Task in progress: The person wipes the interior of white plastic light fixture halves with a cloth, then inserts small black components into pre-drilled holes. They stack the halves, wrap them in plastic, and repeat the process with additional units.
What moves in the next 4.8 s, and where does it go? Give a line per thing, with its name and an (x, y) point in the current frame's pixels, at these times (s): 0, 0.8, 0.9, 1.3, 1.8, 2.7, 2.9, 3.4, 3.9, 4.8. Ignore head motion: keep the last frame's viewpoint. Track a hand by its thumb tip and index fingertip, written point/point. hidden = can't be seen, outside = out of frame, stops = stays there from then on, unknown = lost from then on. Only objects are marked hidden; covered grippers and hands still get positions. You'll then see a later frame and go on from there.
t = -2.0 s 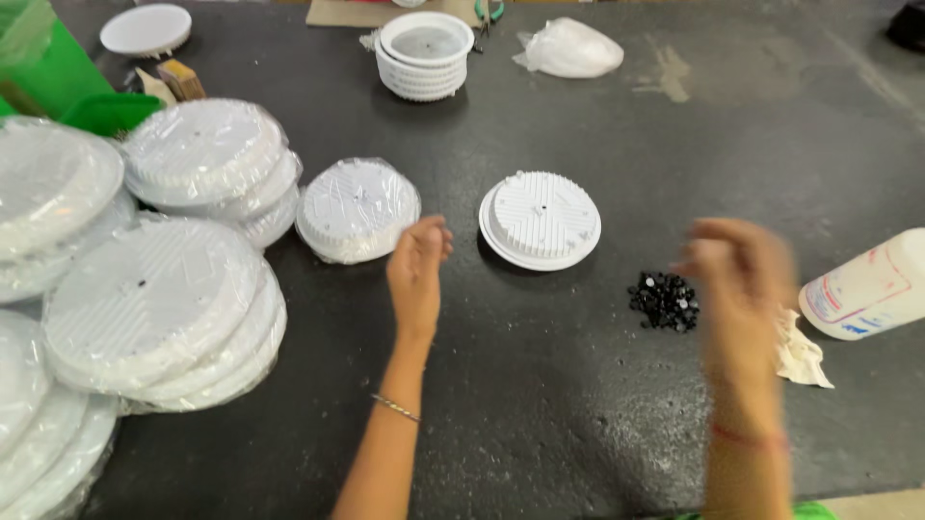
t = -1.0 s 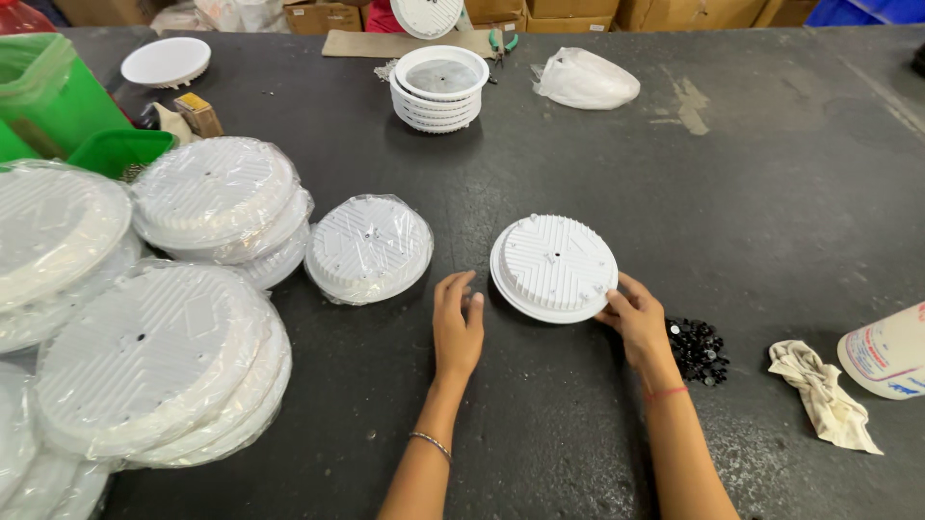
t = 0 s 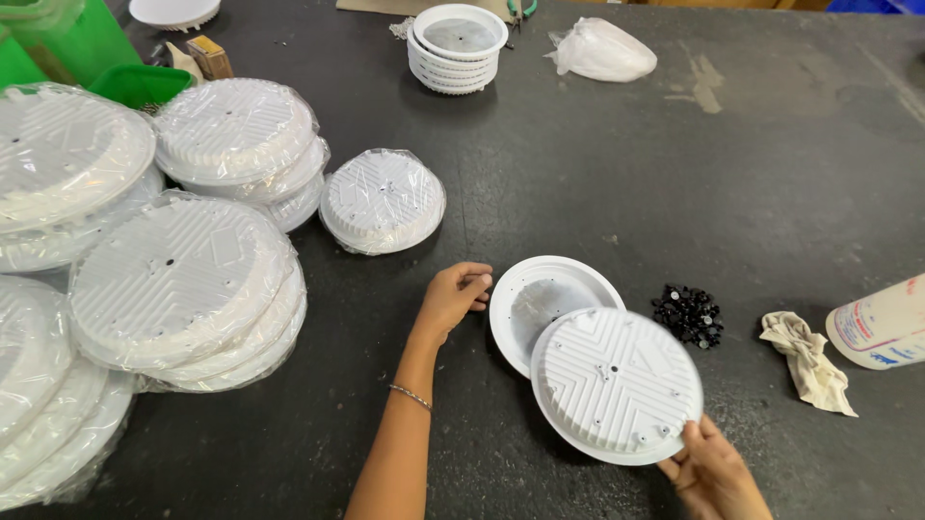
white round light fixture half: (616, 383) (472, 337) (461, 330) (450, 346) (511, 420) (497, 413) stops
white round light fixture half: (555, 315) (555, 315) (565, 327) (573, 307) (578, 276) stops
off-white cloth rag: (807, 361) (807, 361) (807, 361) (807, 361) (807, 361) (783, 350) (787, 340) outside outside outside
white plastic bottle with printed label: (886, 326) (886, 326) (886, 326) (886, 326) (886, 326) (886, 326) (886, 326) (895, 320) (898, 326) outside
left hand: (495, 271)/(498, 266) (431, 275)/(444, 266) (418, 269)/(431, 260) (409, 269)/(428, 270) (513, 323)/(525, 326) (461, 383)/(472, 349) (413, 431)/(430, 411) outside outside (409, 478)/(427, 441)
right hand: (689, 425)/(667, 401) (548, 393)/(548, 363) (553, 402)/(559, 369) (578, 376)/(577, 360) (593, 403)/(582, 390) (787, 352)/(780, 323) (812, 333)/(797, 318) outside outside outside

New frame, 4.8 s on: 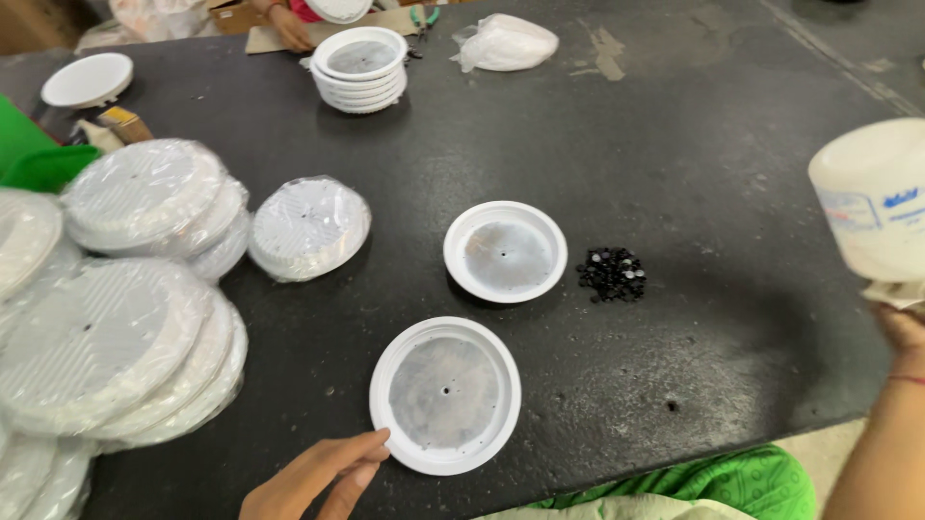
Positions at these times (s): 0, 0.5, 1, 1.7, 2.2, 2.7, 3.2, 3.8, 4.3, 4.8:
white round light fixture half: (445, 394) (445, 394) (426, 394) stops
off-white cloth rag: (896, 295) (820, 281) (719, 262) (436, 350) (441, 349) (438, 343) (438, 338) (459, 368) (537, 422) (540, 408)
white plastic bottle with printed label: (876, 199) (846, 231) (808, 271) stops
left hand: (362, 467)/(375, 431) (395, 441)/(358, 401) (368, 383)/(371, 342) (382, 352)/(383, 327) (384, 352)/(386, 326) (385, 351)/(387, 324) (385, 351)/(388, 325) (383, 349)/(385, 322) (436, 366)/(428, 336) (523, 378)/(516, 373)

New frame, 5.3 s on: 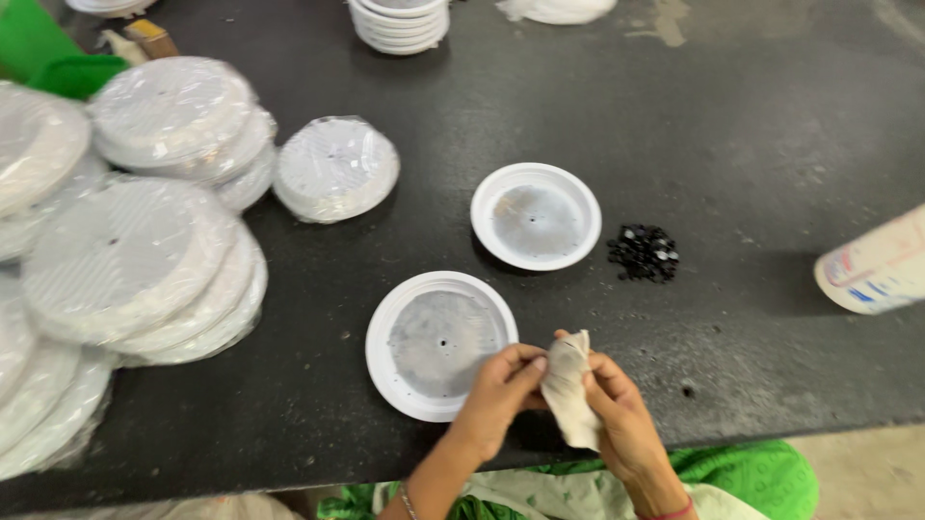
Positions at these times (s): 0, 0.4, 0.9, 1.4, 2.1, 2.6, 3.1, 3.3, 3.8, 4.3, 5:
off-white cloth rag: (569, 387) (565, 338) (509, 302) (517, 298) (528, 323) (522, 314) (513, 304) (508, 294) (680, 346) outside outside
white plastic bottle with printed label: (879, 266) (879, 266) (879, 266) (879, 266) (879, 266) (879, 266) (879, 266) (879, 266) (879, 266) (905, 258) (897, 247)
left hand: (541, 362)/(549, 360) (521, 372)/(503, 342) (522, 397)/(510, 358) (521, 394)/(516, 356) (524, 401)/(517, 361) (523, 401)/(517, 364) (522, 400)/(517, 362) (520, 401)/(515, 362) (516, 398)/(508, 359) (505, 401)/(498, 357) (507, 400)/(500, 355)
right hand: (585, 375)/(572, 369) (571, 323)/(568, 315) (516, 317)/(504, 297) (525, 314)/(520, 297) (524, 325)/(520, 308) (524, 323)/(514, 305) (521, 322)/(511, 306) (518, 317)/(510, 302) (696, 342)/(688, 327) outside outside

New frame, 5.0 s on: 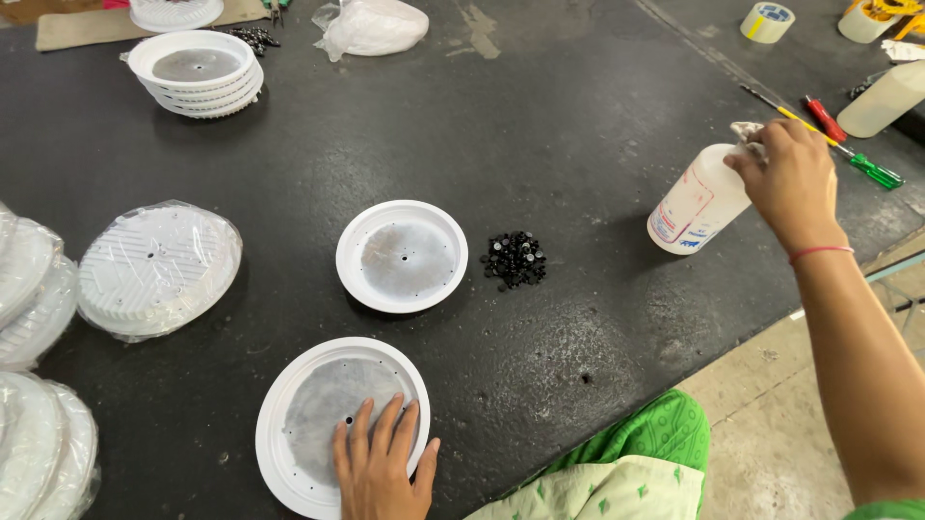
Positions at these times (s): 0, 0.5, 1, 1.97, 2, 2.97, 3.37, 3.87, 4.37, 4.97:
off-white cloth rag: (750, 137) (762, 139) (694, 271) (623, 157) (576, 198) (402, 344) (402, 343) (414, 351) (458, 366) (291, 364)
white plastic bottle with printed label: (702, 198) (678, 197) (724, 190) (634, 221) stops
left hand: (433, 448)/(413, 404) (435, 443)/(413, 404) (435, 443)/(414, 401) (398, 437)/(371, 407) (403, 434)/(372, 403) (421, 425)/(376, 385) (420, 424)/(375, 385) (421, 425)/(377, 385) (409, 426)/(380, 397) (444, 441)/(426, 412)
right hand: (729, 156)/(754, 148) (739, 134)/(762, 135) (719, 227)/(709, 208) (610, 209)/(602, 189) (578, 235)/(566, 215) (444, 358)/(404, 348) (442, 357)/(405, 348) (454, 366)/(412, 354) (467, 389)/(451, 371) (326, 377)/(289, 375)

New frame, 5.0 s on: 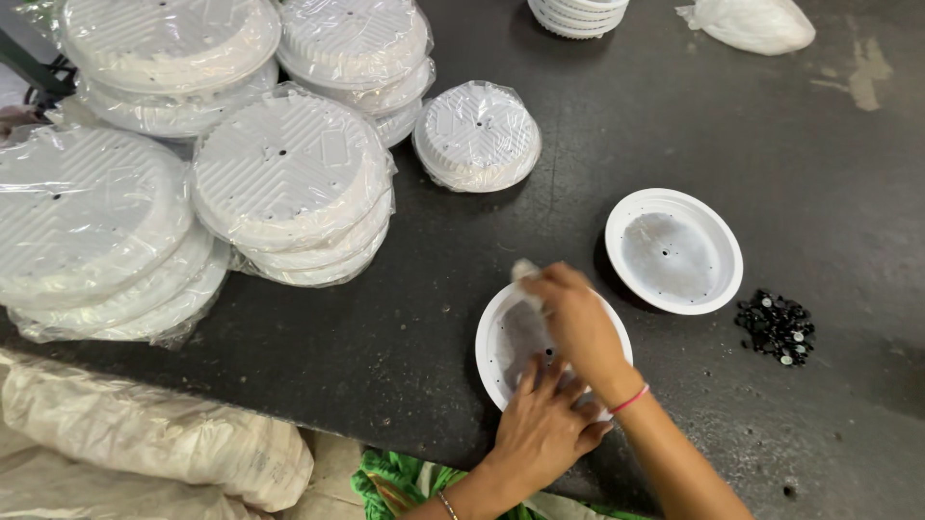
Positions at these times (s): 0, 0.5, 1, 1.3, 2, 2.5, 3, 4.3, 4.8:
off-white cloth rag: (528, 276) (485, 391) (510, 427) (607, 417) (605, 426) (576, 421) (538, 441) (622, 332) (610, 311)
left hand: (606, 430)/(602, 395) (581, 495)/(577, 480) (484, 327)/(486, 295) (484, 328)/(486, 295) (494, 319)/(502, 287) (536, 371)/(563, 353) (532, 386)/(562, 359) (548, 396)/(571, 358) (548, 390)/(567, 353)
right hand: (546, 307)/(521, 283) (517, 408)/(491, 400) (542, 436)/(516, 432) (641, 428)/(606, 415) (634, 442)/(606, 423) (613, 442)/(577, 428) (568, 459)/(547, 436) (634, 355)/(621, 331) (630, 340)/(613, 319)

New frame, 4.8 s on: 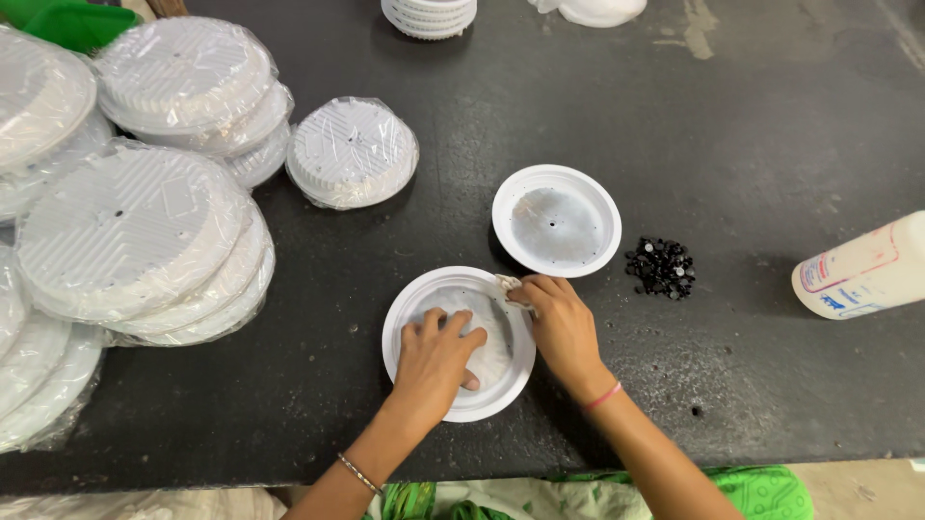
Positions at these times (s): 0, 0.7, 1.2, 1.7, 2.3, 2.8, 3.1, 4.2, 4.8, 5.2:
white round light fixture half: (458, 344) (413, 339) (368, 335) stops
white round light fixture half: (556, 221) (556, 221) (553, 220) (550, 320) (551, 323) (553, 318) (552, 321) (546, 313) (551, 310) (546, 322)
off-white cloth rag: (510, 290) (501, 381) (616, 395) (654, 354) (566, 246) (464, 313) (470, 315) (492, 369) (649, 329) (674, 284)
left hand: (474, 380)/(482, 340) (461, 309)/(464, 287) (565, 282)/(574, 265) (574, 419)/(572, 375) (584, 396)/(594, 370) (569, 420)/(581, 390) (464, 294)/(463, 279) (501, 271)/(513, 252) (497, 275)/(507, 251) (496, 313)/(479, 257)
right hand: (535, 312)/(514, 297) (495, 374)/(493, 355) (628, 393)/(614, 372) (660, 375)/(659, 352) (571, 260)/(566, 248) (499, 332)/(469, 322) (488, 327)/(472, 320) (534, 391)/(509, 374) (681, 348)/(661, 336) (690, 303)/(678, 290)

